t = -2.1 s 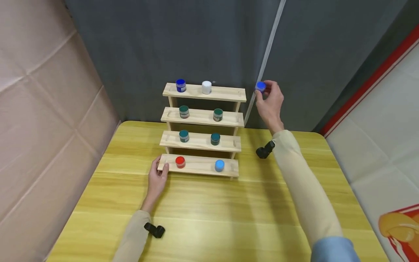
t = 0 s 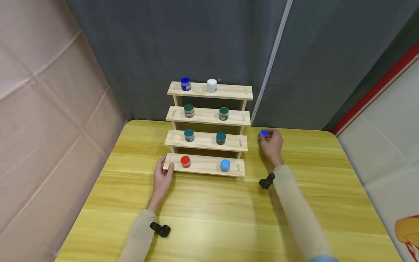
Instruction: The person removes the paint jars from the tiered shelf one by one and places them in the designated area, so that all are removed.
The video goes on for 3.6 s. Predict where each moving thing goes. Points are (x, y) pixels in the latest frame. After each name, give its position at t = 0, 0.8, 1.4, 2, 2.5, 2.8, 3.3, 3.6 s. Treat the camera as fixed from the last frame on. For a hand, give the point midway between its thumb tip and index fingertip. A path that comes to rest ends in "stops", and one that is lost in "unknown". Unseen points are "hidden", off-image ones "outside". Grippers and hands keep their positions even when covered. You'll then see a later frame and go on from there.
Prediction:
right hand: (265, 134) (264, 140) (268, 129) (272, 111) (272, 94) (269, 86) (255, 79) (245, 78)

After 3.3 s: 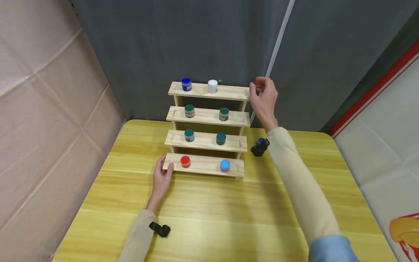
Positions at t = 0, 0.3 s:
right hand: (255, 81) (246, 79)

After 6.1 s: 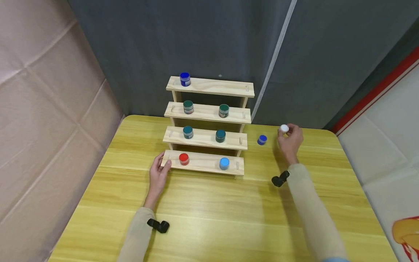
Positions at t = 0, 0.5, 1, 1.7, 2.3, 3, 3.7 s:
white paint jar: (284, 130) (281, 136) (280, 139) (277, 142) (277, 142) (277, 142) hidden
right hand: (286, 128) (282, 135) (281, 138) (285, 127) (286, 99) (281, 75) (260, 63)

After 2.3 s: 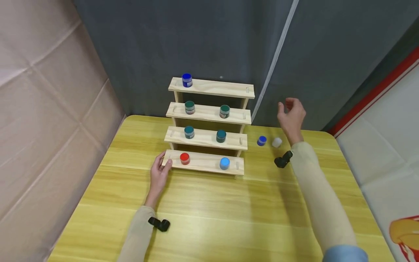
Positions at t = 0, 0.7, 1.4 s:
right hand: (285, 100) (281, 77) (260, 65)

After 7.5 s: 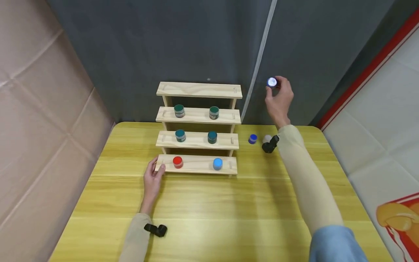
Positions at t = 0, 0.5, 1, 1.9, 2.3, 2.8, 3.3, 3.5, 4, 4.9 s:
dark blue paint jar: hidden (286, 97) (291, 110) (287, 132) (284, 136) (284, 140) stops

